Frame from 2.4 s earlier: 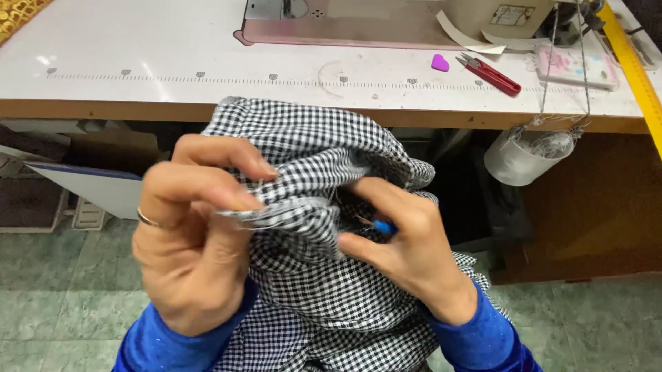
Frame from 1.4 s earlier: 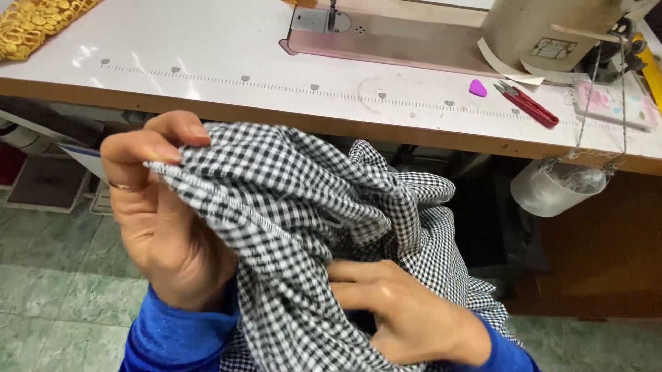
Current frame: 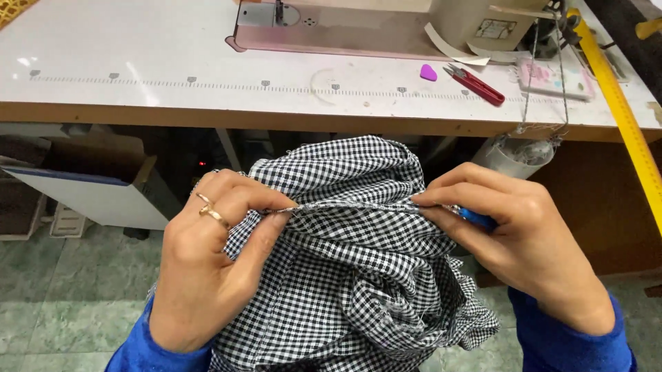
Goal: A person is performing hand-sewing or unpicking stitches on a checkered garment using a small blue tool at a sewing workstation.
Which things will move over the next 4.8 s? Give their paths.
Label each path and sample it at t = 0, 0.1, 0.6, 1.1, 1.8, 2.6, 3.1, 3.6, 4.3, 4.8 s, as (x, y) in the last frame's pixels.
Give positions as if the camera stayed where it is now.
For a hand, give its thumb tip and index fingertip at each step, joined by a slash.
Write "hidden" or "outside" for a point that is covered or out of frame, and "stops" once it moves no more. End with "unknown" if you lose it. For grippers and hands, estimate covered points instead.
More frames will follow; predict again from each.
black-and-white checkered garment: (336, 253) (336, 254) (355, 251) (371, 263) (361, 260) (356, 259) (356, 259) (359, 256) (367, 255) (372, 252)
blue seam ripper: (472, 216) (467, 218) (593, 217) (559, 218) (513, 254) (453, 282) (451, 285) (470, 255) (484, 268) (463, 272)
left hand: (281, 210)/(286, 210) (282, 210)/(288, 209) (339, 239)/(341, 243) (399, 232)/(401, 245) (392, 229)/(387, 255) (385, 226)/(371, 254) (384, 228)/(375, 252) (405, 256)/(390, 252) (384, 230)/(381, 252) (383, 235)/(392, 251)
right hand: (427, 215)/(414, 203) (421, 222)/(409, 207) (548, 231)/(536, 230) (535, 207)/(525, 199) (480, 231)/(483, 244) (429, 268)/(424, 245) (422, 269)/(422, 248) (438, 247)/(435, 212) (452, 252)/(453, 246) (432, 260)/(429, 242)

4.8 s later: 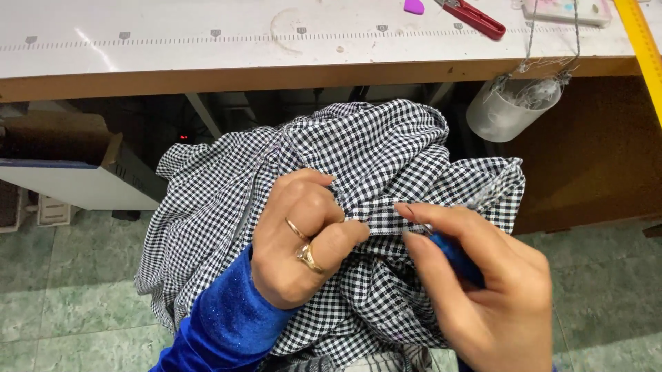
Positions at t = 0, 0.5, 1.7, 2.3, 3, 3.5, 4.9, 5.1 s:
blue seam ripper: (447, 248) (434, 221) (488, 218) (432, 239) (468, 238) (473, 240) (454, 207) (448, 206)
left hand: (348, 210)/(360, 228) (361, 222)/(350, 240) (346, 211)/(342, 235) (356, 217)/(349, 238) (349, 207)/(347, 238) (368, 224)/(366, 223) (323, 162)/(327, 160) (396, 227)/(370, 208)
right hand: (409, 235)/(406, 214) (402, 215)/(407, 210) (432, 196)/(446, 213) (387, 226)/(382, 207) (422, 223)/(431, 225) (427, 227)/(416, 215) (415, 193)/(426, 220) (409, 192)/(417, 214)

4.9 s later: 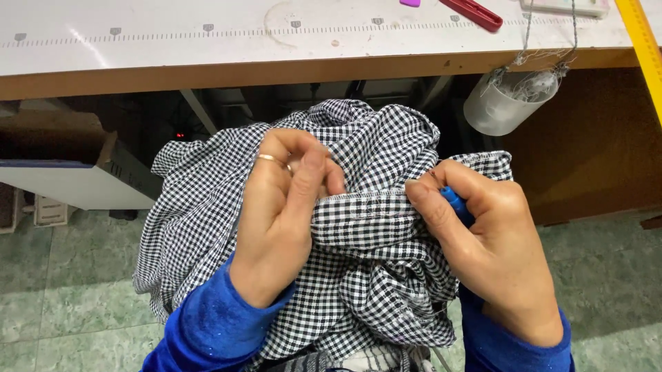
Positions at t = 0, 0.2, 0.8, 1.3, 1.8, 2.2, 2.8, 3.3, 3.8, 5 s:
blue seam ripper: (452, 200) (446, 200) (453, 247) (456, 253) (449, 257) (450, 257) (447, 256) (445, 255) (443, 255) hidden
left hand: (318, 156)/(323, 154) (393, 221)/(367, 202) (370, 193)/(360, 200) (377, 205)/(366, 202) (363, 185)/(377, 206) (362, 187)/(378, 205) (362, 186)/(375, 212) (363, 188)/(377, 206) (364, 189)/(377, 205) (389, 221)/(371, 204)
right hand: (412, 187)/(424, 214) (406, 185)/(415, 208) (427, 228)/(401, 217) (421, 227)/(405, 208) (413, 231)/(404, 206) (412, 230)/(403, 205) (413, 227)/(401, 204) (410, 228)/(402, 202) (408, 227)/(401, 204) (424, 232)/(410, 214)

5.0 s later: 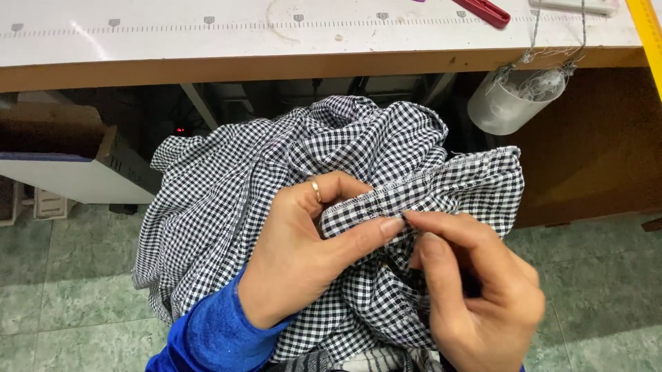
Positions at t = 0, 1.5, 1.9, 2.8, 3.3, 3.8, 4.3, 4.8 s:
blue seam ripper: hidden (450, 265) (448, 266) (443, 258) (437, 252) (432, 246) (434, 276) (433, 274)
left hand: (394, 222)/(375, 204) (366, 185)/(360, 226) (365, 188)/(364, 224) (384, 204)/(376, 214) (401, 230)/(398, 236) (364, 192)/(358, 226) (364, 193)/(349, 229) (361, 190)/(347, 229)
right hand: (431, 234)/(416, 215) (418, 232)/(409, 211) (412, 231)/(407, 212) (409, 231)/(409, 215) (445, 206)/(414, 213) (389, 228)/(404, 224) (400, 245)/(392, 226) (398, 244)/(391, 228)

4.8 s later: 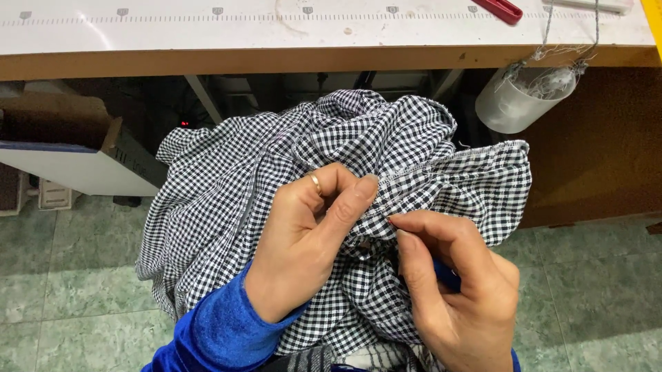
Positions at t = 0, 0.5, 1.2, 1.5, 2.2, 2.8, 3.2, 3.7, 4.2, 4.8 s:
blue seam ripper: (441, 269) (440, 268) (441, 267) (441, 267) (450, 291) (448, 270) (446, 267) (444, 264) stops
left hand: (371, 183)/(355, 221) (381, 197)/(370, 216) (376, 197)/(368, 216) (378, 199)/(368, 218) (376, 197)/(369, 218) (376, 200)/(377, 220) (376, 200)/(374, 220) (377, 198)/(374, 217) stops
right hand: (406, 238)/(400, 222) (405, 234)/(402, 223) (407, 234)/(404, 224) (407, 234)/(404, 224) (412, 254)/(413, 251) (411, 236)/(407, 217) stops

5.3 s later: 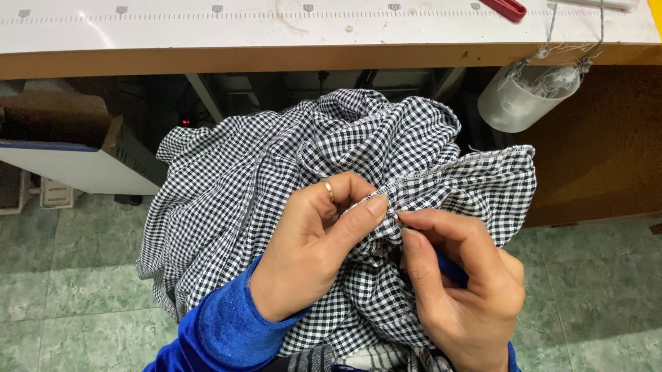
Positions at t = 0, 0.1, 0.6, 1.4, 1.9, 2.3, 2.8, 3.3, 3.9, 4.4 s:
blue seam ripper: (446, 263) (444, 264) (446, 276) (461, 246) (470, 228) (468, 223) (479, 269) (458, 267) (456, 267) (453, 266)
left hand: (383, 201)/(383, 221) (385, 203)/(384, 219) (393, 210)/(392, 226) (377, 185)/(369, 204) (383, 204)/(379, 218) (385, 211)/(386, 222) (385, 209)/(384, 219) (385, 207)/(382, 220) (384, 208)/(383, 218) (386, 211)/(374, 213)
right hand: (411, 231)/(411, 218) (409, 231)/(411, 218) (406, 243)/(414, 240) (409, 313)/(435, 305) (436, 205)/(434, 175) (418, 212)/(423, 203) (441, 236)/(428, 226) (420, 240)/(418, 224) (417, 240)/(418, 224) (413, 240)/(412, 224)

